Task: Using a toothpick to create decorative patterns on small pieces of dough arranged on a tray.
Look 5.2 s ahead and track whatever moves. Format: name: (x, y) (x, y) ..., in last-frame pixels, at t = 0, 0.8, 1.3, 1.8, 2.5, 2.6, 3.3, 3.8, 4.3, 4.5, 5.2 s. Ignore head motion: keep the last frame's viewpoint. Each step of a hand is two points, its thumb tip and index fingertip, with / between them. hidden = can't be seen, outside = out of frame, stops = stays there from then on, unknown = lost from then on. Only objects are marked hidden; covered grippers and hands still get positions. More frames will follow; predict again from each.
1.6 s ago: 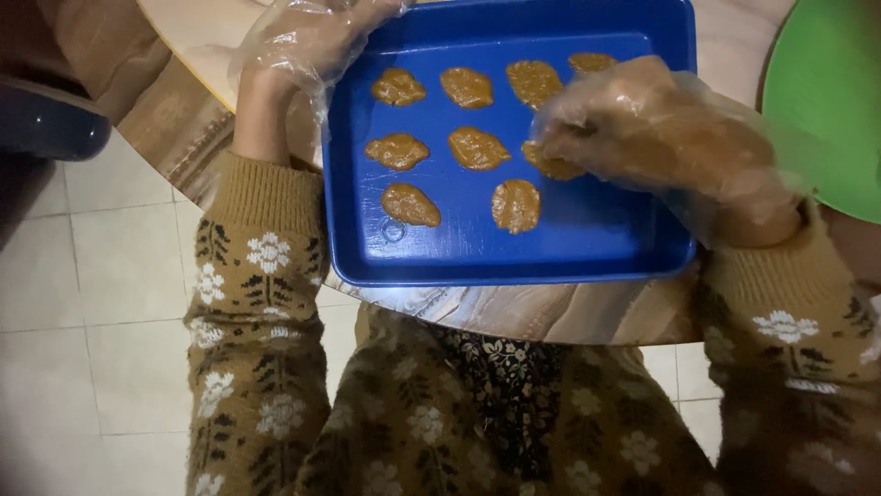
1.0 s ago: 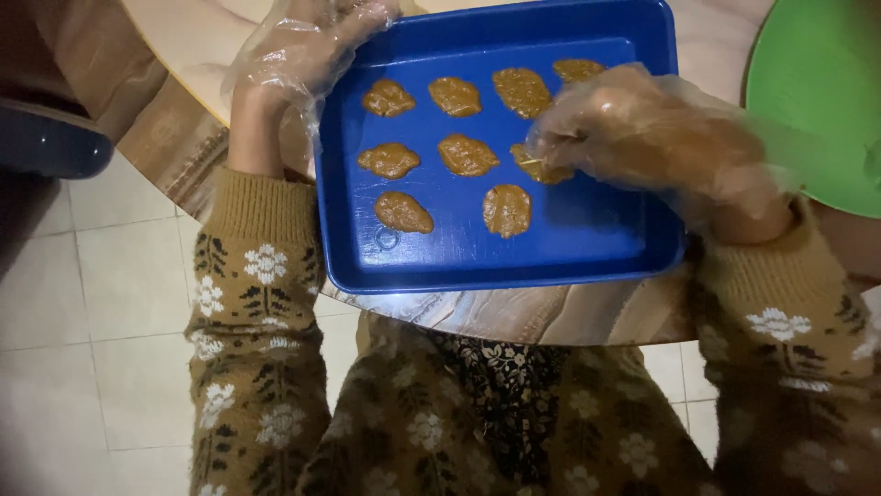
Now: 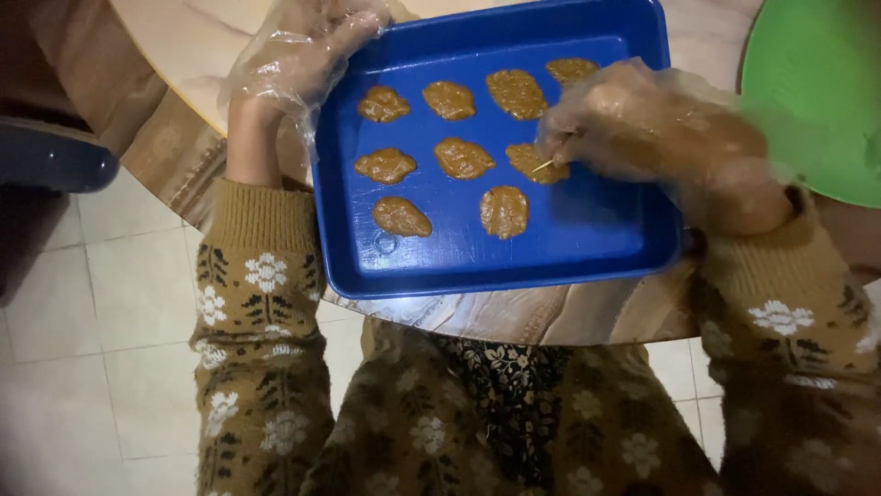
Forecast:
wooden toothpick: (542, 165) (546, 168) (555, 174) (563, 176) (543, 153) (536, 140) hidden hidden hidden hidden (514, 112)
left hand: (377, 11)/(374, 8) (378, 12)/(375, 4) (382, 11)/(378, 12) (381, 9)/(383, 40) (384, 9)/(381, 20) (384, 8)/(386, 26) (382, 9)/(379, 43) (385, 5)/(378, 19) (427, 8)/(408, 25) (410, 9)/(400, 23) (389, 3)/(374, 21)
right hand: (562, 154)/(554, 151) (566, 144)/(568, 168) (575, 155)/(566, 164) (583, 158)/(590, 165) (564, 133)/(571, 153) (555, 123)/(567, 149) (544, 138)/(533, 147) (557, 128)/(551, 139) (557, 100)/(530, 121) (571, 112)/(538, 126) (516, 172)/(513, 140)

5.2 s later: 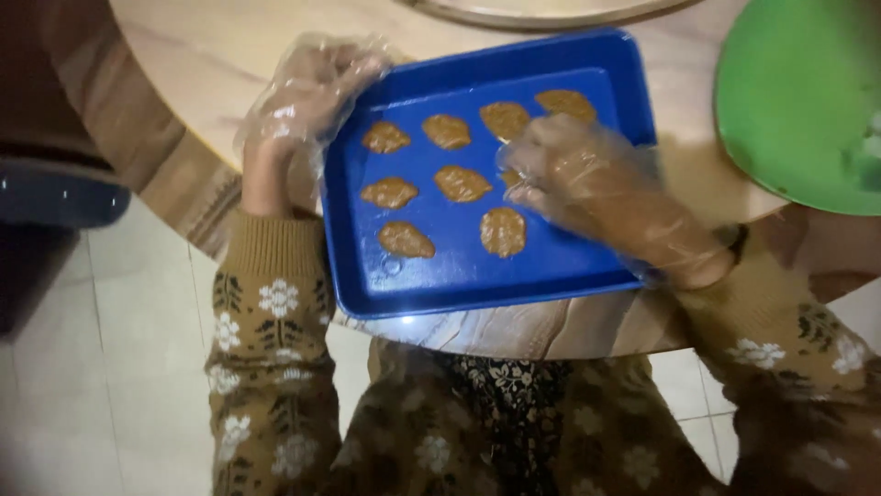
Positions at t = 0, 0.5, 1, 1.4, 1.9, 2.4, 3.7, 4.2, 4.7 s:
wooden toothpick: (505, 142) (506, 142) (506, 141) (504, 148) (504, 154) (506, 149) hidden hidden (463, 179)
left hand: (388, 53)/(374, 67) (377, 60)/(358, 53) (393, 55)/(379, 98) (389, 53)/(366, 97) (388, 58)/(377, 99) (378, 59)/(373, 79) (394, 77)/(405, 66) (405, 74)/(410, 68) (400, 81)/(407, 83)
right hand: (511, 196)/(506, 167) (527, 135)/(509, 140) (523, 146)/(505, 126) (521, 151)/(502, 139) (521, 159)/(498, 143) (570, 120)/(518, 108) (534, 131)/(505, 121) (542, 142)/(503, 123) (503, 134)/(432, 144)

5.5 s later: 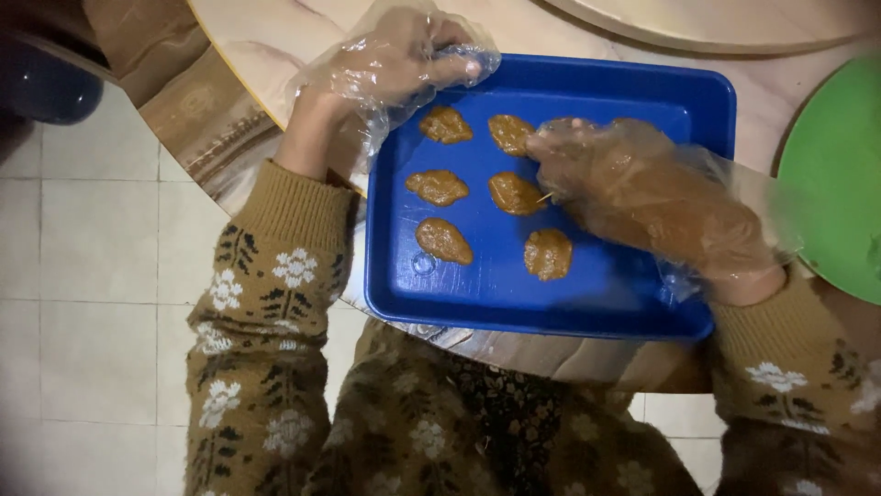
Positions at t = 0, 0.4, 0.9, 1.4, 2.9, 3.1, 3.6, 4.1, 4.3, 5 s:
wooden toothpick: (545, 197) (541, 99) (517, 114) (522, 114) (529, 118) (534, 116) (530, 117) (524, 119) (527, 122) (541, 119)
left hand: (480, 67)/(481, 68) (477, 64)/(479, 61) (484, 76)/(483, 71) (488, 98)/(496, 80) (475, 86)/(491, 75) (475, 86)/(490, 74) (477, 86)/(494, 60) (473, 75)/(481, 70) (472, 74)/(479, 70) (475, 69)/(478, 61)
right hand: (609, 171)/(559, 139) (622, 85)/(586, 60) (545, 110)/(536, 112) (549, 98)/(537, 108) (552, 119)/(548, 111) (561, 124)/(552, 111) (570, 125)/(546, 117) (569, 120)/(553, 115) (572, 136)/(547, 116) (588, 141)/(556, 117)

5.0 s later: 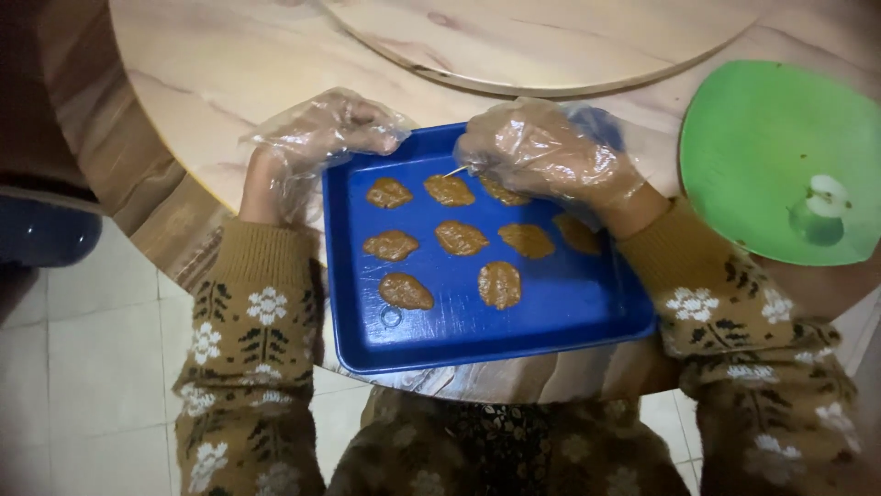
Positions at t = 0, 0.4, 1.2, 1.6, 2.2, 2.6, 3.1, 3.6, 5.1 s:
left hand: (399, 144)/(405, 136) (417, 152)/(417, 155) (401, 129)/(400, 140) (394, 126)/(382, 138) (394, 128)/(382, 145) (397, 132)/(349, 146) (396, 128)/(367, 148) (395, 128)/(377, 142) (398, 130)/(384, 137)
right hand: (490, 183)/(474, 167) (473, 173)/(456, 160) (495, 180)/(468, 163) (495, 185)/(469, 167) (487, 180)/(474, 165) (494, 183)/(473, 168) (480, 184)/(473, 164) (480, 174)/(471, 165) (475, 164)/(467, 156)

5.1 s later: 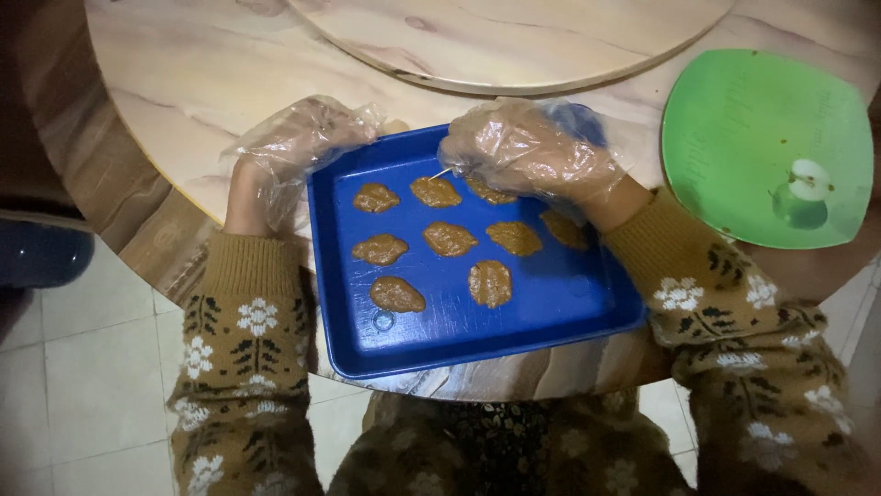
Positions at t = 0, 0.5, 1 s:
left hand: (381, 134)/(368, 142) (379, 147)/(367, 125) (380, 155)/(380, 147)
right hand: (459, 165)/(451, 157) (475, 168)/(467, 168) (463, 175)/(457, 170)

